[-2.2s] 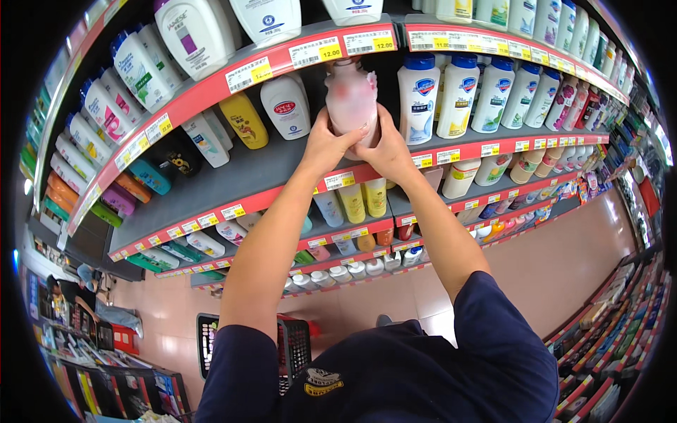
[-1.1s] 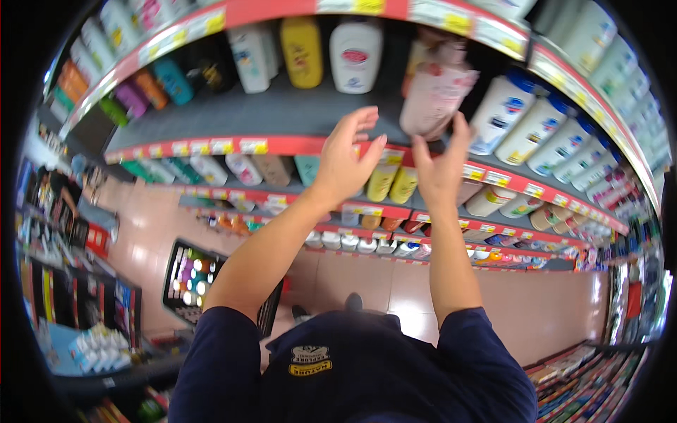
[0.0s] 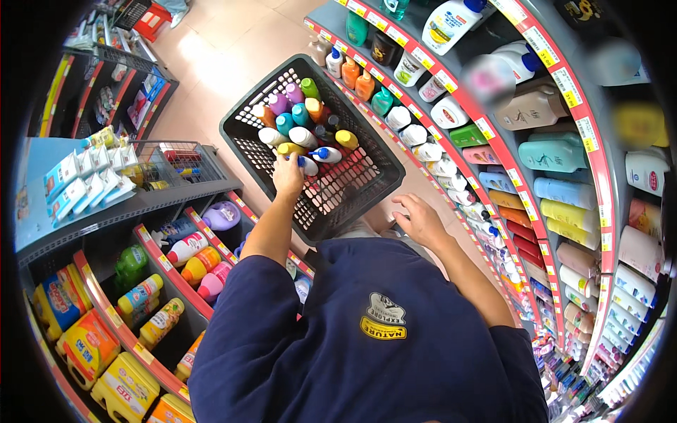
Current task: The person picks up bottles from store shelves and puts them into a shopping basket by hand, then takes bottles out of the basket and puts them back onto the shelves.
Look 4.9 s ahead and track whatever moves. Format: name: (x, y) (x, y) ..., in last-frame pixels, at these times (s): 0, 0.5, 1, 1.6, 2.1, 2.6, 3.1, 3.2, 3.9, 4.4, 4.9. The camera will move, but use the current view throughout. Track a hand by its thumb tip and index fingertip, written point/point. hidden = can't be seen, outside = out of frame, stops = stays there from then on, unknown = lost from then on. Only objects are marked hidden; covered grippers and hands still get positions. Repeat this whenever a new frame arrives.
white bottle with blue pump: (307, 165) (306, 173) (390, 188) (600, 216) (645, 189) (642, 174) (642, 175) (644, 183) (649, 191) stops
white bottle with blue pump: (327, 154) (327, 154) (327, 154) (327, 154) (327, 154) (327, 154) (327, 154) (327, 154) (327, 154) (337, 151) (342, 165)
left hand: (302, 170)/(297, 155) (295, 175)/(292, 160) (364, 189)/(376, 164) (606, 196)/(623, 149) (634, 192)/(640, 168) (624, 177)/(633, 152) (624, 179)/(630, 151) (627, 184)/(634, 154) (314, 176)/(305, 166) (326, 159)/(326, 142) (332, 166)/(331, 150)
right hand: (398, 216)/(397, 203) (367, 213)/(367, 200) (376, 207)/(394, 166) (589, 227)/(602, 205) (649, 205)/(650, 189) (642, 185)/(648, 184) (640, 185)/(644, 183) (639, 192)/(643, 193) (385, 214)/(381, 190) (385, 221)/(383, 204) (378, 200)/(384, 175)

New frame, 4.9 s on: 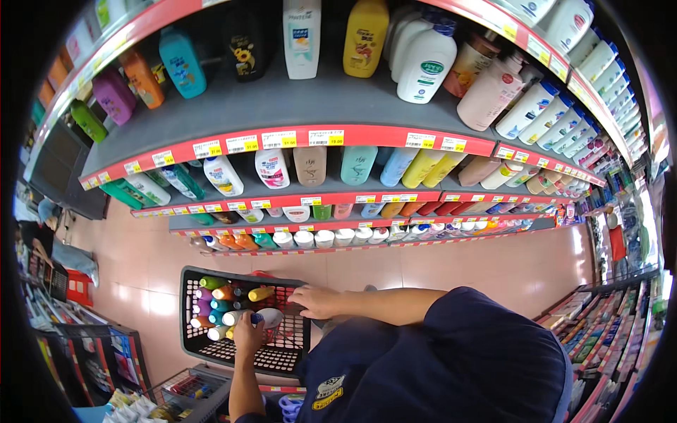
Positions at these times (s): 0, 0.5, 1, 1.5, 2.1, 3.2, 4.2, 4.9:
white bottle with blue pump: (267, 317) (323, 243) (419, 94) (418, 75) (419, 76) (435, 85) stops
yellow shampoo bottle: (261, 293) (261, 293) (261, 293) (261, 293) (261, 293) (261, 293) (263, 304) (256, 255)
left hand: (263, 323)/(253, 315) (303, 259)/(289, 202) (399, 127)/(388, 101) (405, 98)/(397, 80) (402, 112)/(393, 87) (279, 338)/(267, 334) (257, 306)/(251, 299) (257, 277)/(251, 250)
right hand: (304, 317)/(291, 300) (320, 273)/(316, 227) (417, 114)/(417, 92) (419, 89)/(427, 68) (419, 99)/(428, 81) (314, 328)/(301, 320) (300, 309)/(286, 294) (277, 280)/(268, 252)

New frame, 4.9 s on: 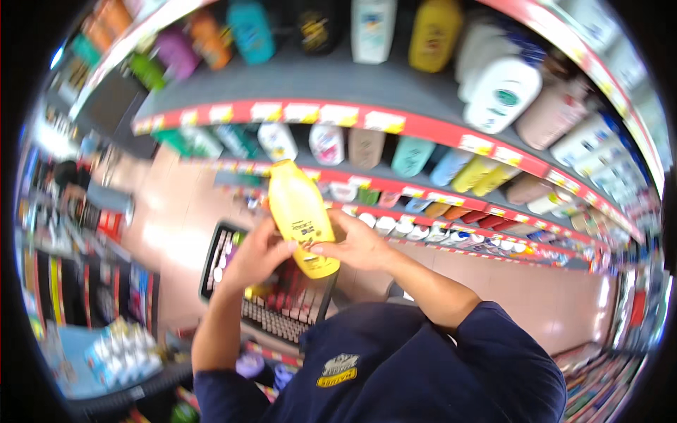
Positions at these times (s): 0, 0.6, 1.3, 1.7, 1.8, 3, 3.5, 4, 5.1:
yellow shampoo bottle: (301, 219) (439, 47) (438, 41) (441, 42) (436, 48) (451, 36) stops
yellow shampoo bottle: (257, 290) hidden hidden hidden hidden (268, 290) (272, 274) (379, 108) (450, 60)
left hand: (297, 240)/(298, 213) (426, 82)/(423, 62) (424, 70)/(417, 51) (414, 71)/(400, 45) (400, 86)/(393, 64) (274, 297)/(264, 290) (258, 269)/(250, 254) (367, 133)/(366, 122) (419, 57)/(418, 54)
right hand: (315, 247)/(314, 219) (436, 65)/(451, 54) (436, 54)/(456, 49) (436, 62)/(460, 57) (435, 72)/(460, 60) (320, 280)/(312, 267) (297, 290)/(290, 257) (371, 145)/(390, 116) (439, 91)/(461, 74)

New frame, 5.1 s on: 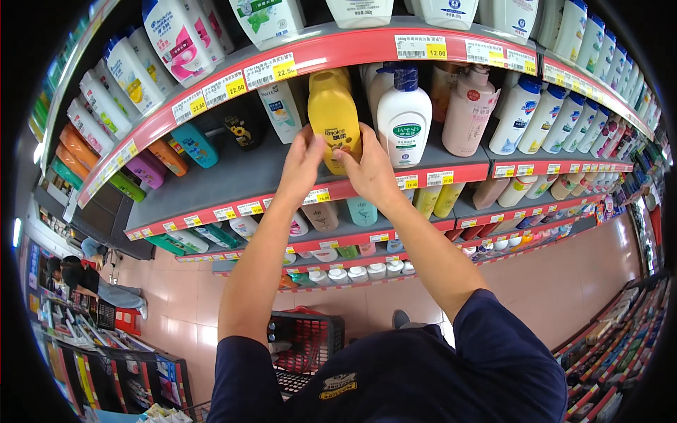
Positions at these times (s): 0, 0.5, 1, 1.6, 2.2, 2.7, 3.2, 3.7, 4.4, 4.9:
white Pantene bottle: (271, 347) (271, 347) (271, 347) (271, 347) (271, 347) (273, 342) (283, 354) (264, 341) (225, 260) (262, 134)
left hand: (312, 133)/(318, 124) (287, 111)/(324, 105) (296, 109)/(332, 109) (292, 126)/(308, 131) (307, 348)/(300, 348) (278, 352)/(266, 341) (286, 361)/(276, 356) (252, 348)/(244, 338) (231, 265)/(234, 254) (261, 136)/(262, 129)
right hand: (340, 153)/(358, 125) (325, 152)/(349, 117) (329, 153)/(351, 130) (339, 180)/(368, 137) (335, 341)/(321, 333) (350, 346)/(337, 340) (336, 350)/(328, 344) (299, 352)/(281, 332) (243, 285)/(243, 252) (264, 164)/(284, 130)

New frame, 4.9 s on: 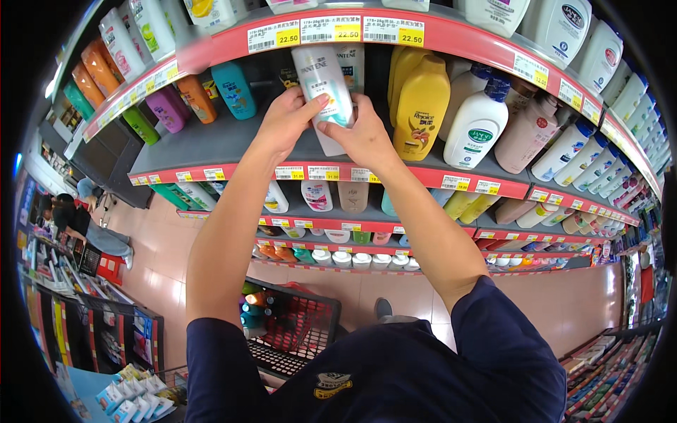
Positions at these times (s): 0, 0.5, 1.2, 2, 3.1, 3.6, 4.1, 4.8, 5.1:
white Pantene bottle: (326, 95) (341, 84) (349, 79) (354, 83) stops
white Pantene bottle: (245, 332) (245, 332) (245, 332) (245, 332) (256, 338) (252, 325) (255, 301) (251, 245) (255, 217)
left hand: (325, 97)/(321, 91) (347, 100)/(332, 83) (356, 102)/(334, 88) (226, 297)/(216, 296) (260, 341)/(246, 336) (230, 325)/(227, 318) (218, 280)/(222, 271) (247, 260)/(248, 244) (242, 231)/(246, 215)
right hand: (320, 128)/(346, 98) (335, 114)/(356, 95) (346, 107)/(360, 90) (309, 293)/(299, 278) (330, 332)/(321, 323) (296, 326)/(283, 305) (280, 327)/(273, 312) (274, 279)/(268, 260) (275, 256)/(274, 235)

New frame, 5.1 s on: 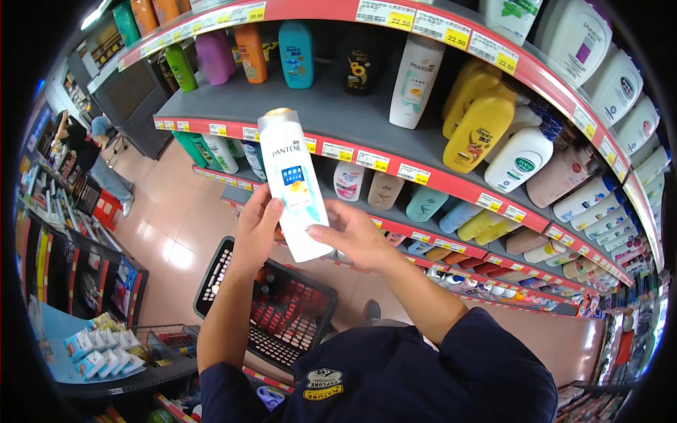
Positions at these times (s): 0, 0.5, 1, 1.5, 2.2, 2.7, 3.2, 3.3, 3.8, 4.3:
white Pantene bottle: (294, 186) (362, 133) (393, 93) (401, 91) (406, 92) (401, 90) (403, 96) (404, 95) (406, 95) (410, 90)
left hand: (277, 197)/(283, 183) (357, 170)/(350, 136) (390, 121)/(381, 94) (397, 123)/(391, 91) (406, 128)/(391, 98) (359, 59)/(384, 70) (370, 65)/(403, 78) (371, 65)/(403, 78) (367, 60)/(389, 74) (238, 231)/(256, 229)
right hand: (309, 231)/(307, 210) (367, 184)/(369, 161) (390, 137)/(402, 116) (397, 135)/(413, 124) (402, 136)/(416, 124) (390, 135)/(423, 110) (394, 134)/(416, 117) (394, 134)/(416, 116) (400, 137)/(427, 112) (336, 293)/(328, 271)

